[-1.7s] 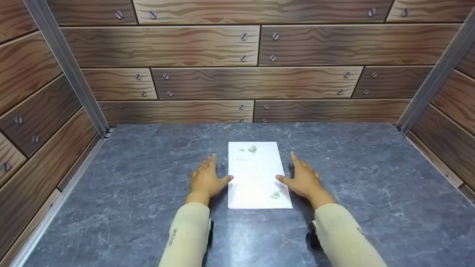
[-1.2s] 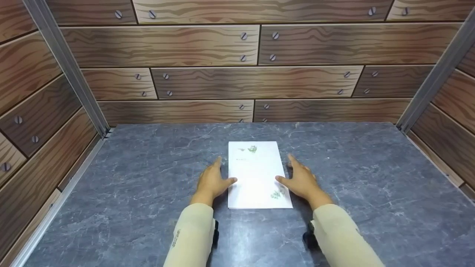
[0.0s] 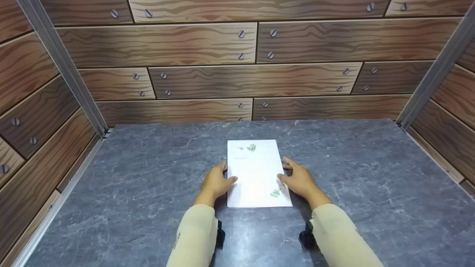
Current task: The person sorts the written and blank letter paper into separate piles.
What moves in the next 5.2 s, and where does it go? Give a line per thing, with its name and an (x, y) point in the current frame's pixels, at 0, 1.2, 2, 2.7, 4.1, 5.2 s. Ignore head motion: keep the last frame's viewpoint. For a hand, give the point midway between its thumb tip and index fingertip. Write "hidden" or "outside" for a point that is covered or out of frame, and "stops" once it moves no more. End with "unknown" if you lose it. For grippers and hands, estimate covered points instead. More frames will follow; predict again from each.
white letter paper with green floral print: (256, 172) (258, 171) (263, 167) (280, 165) (315, 170) (319, 172)
left hand: (237, 171) (237, 170) (242, 168) (258, 166) (293, 172) (300, 175)
right hand: (288, 168) (290, 167) (296, 166) (312, 164) (346, 168) (351, 171)

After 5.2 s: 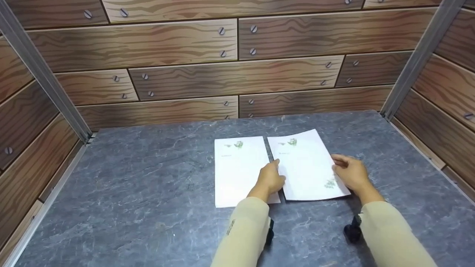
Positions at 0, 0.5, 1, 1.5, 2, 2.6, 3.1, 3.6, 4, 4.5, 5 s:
left hand: (287, 170) (288, 170) (289, 171) (287, 163) (275, 153) (241, 147) (226, 153) (223, 159) (221, 163) stops
right hand: (337, 163) (337, 164) (336, 165) (337, 158) (336, 148) (317, 143) (295, 147) (283, 154) (280, 156) (277, 161) (276, 162)

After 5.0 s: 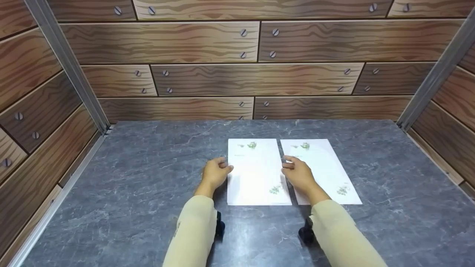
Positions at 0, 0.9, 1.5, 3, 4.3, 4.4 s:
white letter paper with green floral print: (256, 171) (256, 171) (256, 169) (276, 163) (309, 165) (310, 165)
left hand: (235, 165) (235, 165) (236, 164) (255, 163) (286, 170) (288, 172)
right hand: (289, 165) (289, 165) (290, 164) (308, 160) (342, 164) (344, 165)

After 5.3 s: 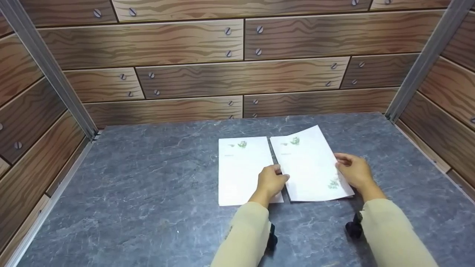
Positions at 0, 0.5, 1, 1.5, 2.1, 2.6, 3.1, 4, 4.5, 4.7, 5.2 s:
left hand: (289, 173) (293, 177) (294, 178) (291, 174) (291, 169) (279, 157) (256, 153) (232, 154) (229, 161) (229, 163) (226, 165)
right hand: (341, 162) (341, 164) (340, 164) (341, 165) (342, 159) (338, 151) (324, 148) (297, 150) (288, 157) (286, 160) (283, 166)

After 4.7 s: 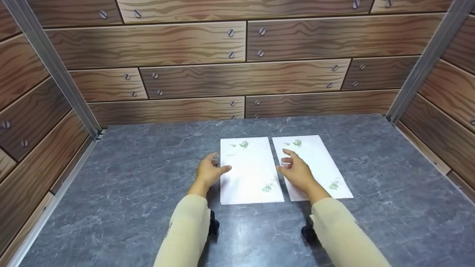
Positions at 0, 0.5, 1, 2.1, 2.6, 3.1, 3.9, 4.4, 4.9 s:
white letter paper with green floral print: (249, 169) (249, 169) (249, 169) (249, 169) (251, 163) (264, 160) (287, 158) (299, 161) (307, 162)
left hand: (230, 162) (228, 165) (228, 166) (230, 170) (232, 167) (243, 166) (265, 165) (275, 169) (282, 170)
right hand: (287, 160) (284, 166) (281, 166) (284, 166) (285, 166) (298, 162) (321, 159) (332, 160) (340, 162)

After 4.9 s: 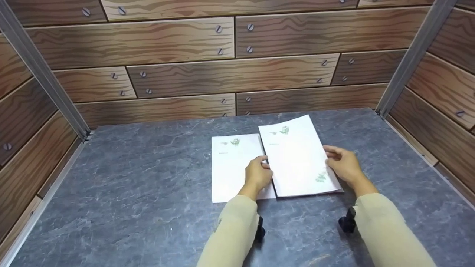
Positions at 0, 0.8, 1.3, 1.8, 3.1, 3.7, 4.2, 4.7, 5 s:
left hand: (274, 167) (280, 169) (281, 170) (283, 170) (280, 161) (263, 151) (239, 147) (223, 152) (220, 157)
right hand: (330, 157) (333, 157) (334, 159) (334, 160) (333, 153) (324, 143) (313, 142) (297, 145) (286, 150)

